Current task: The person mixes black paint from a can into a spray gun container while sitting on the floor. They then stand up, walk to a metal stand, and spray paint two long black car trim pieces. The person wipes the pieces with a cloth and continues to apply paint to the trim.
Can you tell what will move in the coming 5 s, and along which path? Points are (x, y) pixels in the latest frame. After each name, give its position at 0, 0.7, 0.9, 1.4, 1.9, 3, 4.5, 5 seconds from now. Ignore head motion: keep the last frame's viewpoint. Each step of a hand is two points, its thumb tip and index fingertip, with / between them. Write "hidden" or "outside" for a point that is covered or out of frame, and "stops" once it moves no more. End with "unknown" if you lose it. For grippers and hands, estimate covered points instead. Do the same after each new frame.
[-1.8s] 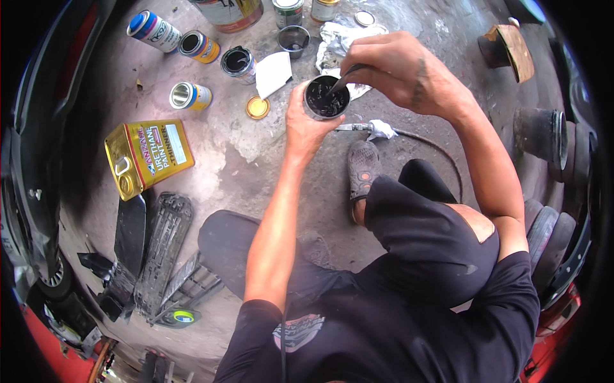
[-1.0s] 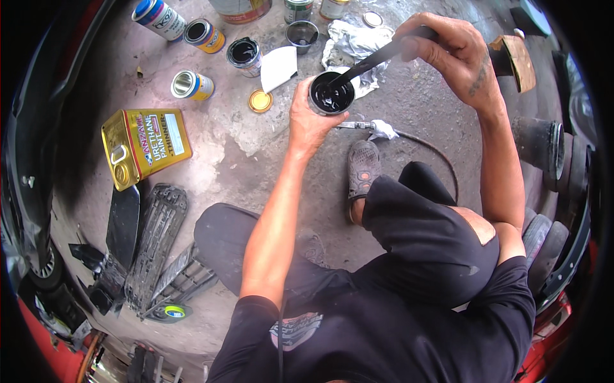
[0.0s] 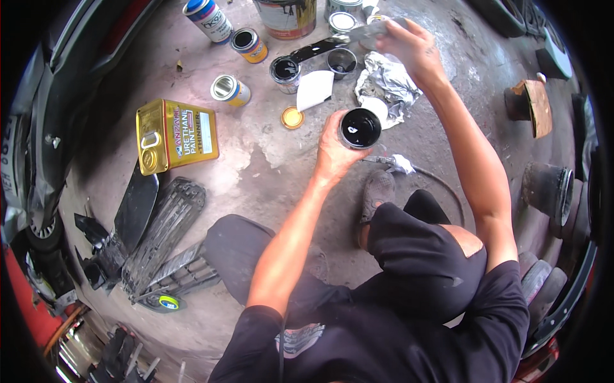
metal spray gun with paint cup: (359, 130) (353, 135) (355, 133) (360, 129) (360, 134) (362, 136) (440, 134) (414, 130)
flat paint stirring stick: (334, 42) (278, 57) stops
round white cup lid: (374, 109) (374, 109) (372, 110) (371, 100) (340, 139) (361, 126) (481, 107) (460, 99)
white-grey wiping rag: (389, 79) (389, 79) (389, 79) (389, 79) (389, 79) (389, 79) (434, 87) (407, 95)
long reddish air hose: (443, 183) (443, 183) (443, 183) (443, 183) (443, 183) (443, 183) (481, 217) (481, 205)
left hand: (369, 148)/(349, 113) (365, 154)/(345, 120) (366, 151)/(348, 117) (370, 148)/(352, 113) (379, 142)/(360, 111) (378, 144)/(359, 108) (419, 82)/(416, 75) (425, 82)/(428, 77)
right hand: (388, 24)/(382, 25) (353, 84)/(352, 71) (372, 122)/(360, 95) (394, 120)/(376, 74) (379, 147)/(350, 113) (383, 134)/(397, 73) (435, 154)/(433, 143) (419, 164)/(418, 138)

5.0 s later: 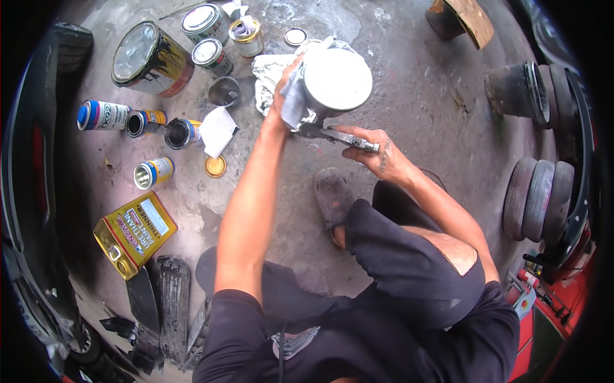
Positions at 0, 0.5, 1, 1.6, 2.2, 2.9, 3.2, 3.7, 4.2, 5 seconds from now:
metal spray gun with paint cup: (326, 123) (333, 109) (352, 96) hidden hidden hidden hidden hidden hidden hidden
round white cup lid: (338, 79) (343, 59) (373, 49) hidden hidden hidden hidden hidden hidden hidden
white-grey wiping rag: (294, 96) (297, 123) (295, 84) (295, 79) stops
long reddish air hose: (434, 176) (434, 171) (526, 250) hidden hidden hidden hidden hidden hidden hidden
left hand: (310, 66)/(317, 54) (291, 91)/(298, 84) (288, 79)/(274, 64) unknown
right hand: (348, 155)/(334, 128) (348, 141)/(339, 113) (361, 129)/(353, 102) unknown

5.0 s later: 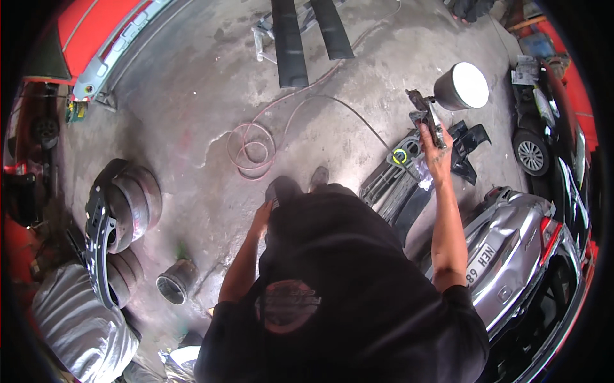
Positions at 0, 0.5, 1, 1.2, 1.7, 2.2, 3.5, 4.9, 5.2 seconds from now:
metal spray gun with paint cup: (434, 105) (421, 61) (418, 25) (407, 15) outside outside outside outside outside
round white cup lid: (470, 85) (446, 39) (436, 6) outside outside outside outside outside outside
long reddish air hose: (253, 149) (251, 119) (268, 79) (283, 57) (302, 27) (309, 6) outside outside outside
left hand: (270, 204)/(271, 202) (300, 150)/(310, 153) (344, 100)/(343, 105) (352, 93)/(351, 97) (394, 63)/(387, 64) (389, 7)/(386, 10) outside (386, 50)/(383, 57) (374, 31)/(368, 33)
right hand: (417, 126)/(420, 119) (415, 77)/(413, 78) (417, 38)/(416, 37) (410, 26)/(408, 24) outside outside outside outside outside

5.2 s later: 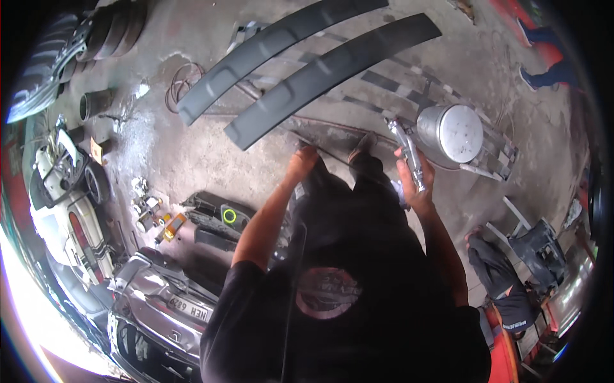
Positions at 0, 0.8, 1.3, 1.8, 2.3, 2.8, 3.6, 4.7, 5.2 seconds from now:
metal spray gun with paint cup: (417, 144) (427, 94) (419, 82) (429, 87) (414, 81) (439, 91) (392, 57) (277, 99) (283, 79)
round white cup lid: (460, 134) (468, 98) (466, 85) (467, 93) (434, 93) (476, 97) (416, 42) (277, 62) (287, 34)
long reddish air hose: (184, 88) (213, 33) (216, 19) (241, 10) (390, 56) (251, 7) (200, 37) (156, 95) (155, 94)
long black car trim piece: (272, 43) (297, 43) (293, 49) (295, 37) (302, 21) (317, 24) (297, 19) stops
left hand: (316, 157)/(314, 149) (304, 65)/(302, 67) (298, 67)/(282, 78) (297, 55)/(280, 67) (292, 37)/(274, 45) (322, 42)/(303, 52) (347, 57)/(353, 63) (330, 123)/(329, 114) (333, 112)/(334, 103)
right hand: (399, 162)/(402, 149) (412, 114)/(411, 103) (404, 96)/(404, 86) (417, 104)/(417, 89) (417, 101)/(418, 93) (427, 105)/(427, 92) (397, 74)/(391, 66) (290, 116)/(282, 103) (293, 100)/(287, 90)

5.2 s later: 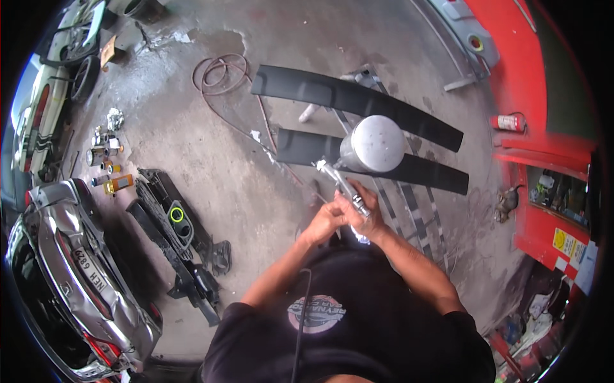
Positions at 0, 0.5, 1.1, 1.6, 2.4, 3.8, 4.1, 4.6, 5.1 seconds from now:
metal spray gun with paint cup: (345, 174) (376, 174) (394, 156) (388, 137) (381, 127) (413, 159) (406, 162) (413, 167) (406, 165)
round white cup lid: (378, 144) (406, 146) (420, 135) (416, 129) (416, 121) (443, 166) (432, 169) (440, 174) (434, 170)
long reddish air hose: (222, 75) (250, 71) (256, 64) (268, 40) (275, 45) (322, 61) (340, 65) (336, 68) (321, 63)
left hand: (352, 218)/(356, 210) (372, 215)/(376, 209) (321, 244)/(328, 251) (349, 160)/(342, 149) (302, 82)/(280, 74) (418, 142)/(422, 125) (369, 111)/(370, 93) (413, 143)/(420, 131) (316, 88)/(304, 78)
right hand: (341, 198)/(341, 185) (368, 192)/(369, 178) (389, 176)/(389, 166) (382, 155)/(381, 149) (372, 138)/(372, 134) (398, 166)/(404, 160) (397, 169)/(399, 166) (403, 174)/(404, 171) (398, 175)/(399, 170)

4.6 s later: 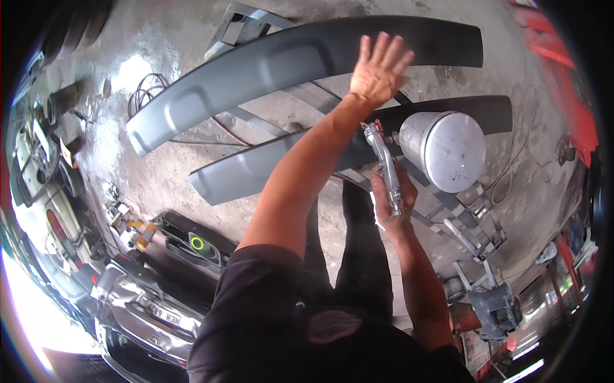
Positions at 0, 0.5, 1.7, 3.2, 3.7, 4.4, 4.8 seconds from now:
metal spray gun with paint cup: (395, 151) (379, 152) (268, 156) (460, 188) (465, 189) (480, 192) (468, 190)
round white cup lid: (455, 152) (441, 148) (304, 125) (488, 187) (487, 194) (502, 205) (487, 196)
long reddish air hose: (149, 96) (133, 109) (114, 142) (483, 237) hidden hidden hidden
left hand: (396, 77)/(399, 52) (199, 89)/(179, 88) (153, 113)/(141, 110) (382, 134)/(383, 105) (401, 136)/(409, 108) (487, 128)/(498, 127) (401, 147)/(419, 142)
right hand: (376, 175)/(378, 166) (366, 179)/(366, 170) (269, 181)/(265, 168) (447, 200)/(451, 193) (454, 201)/(458, 193) (470, 195)/(475, 189) (457, 199)/(463, 192)

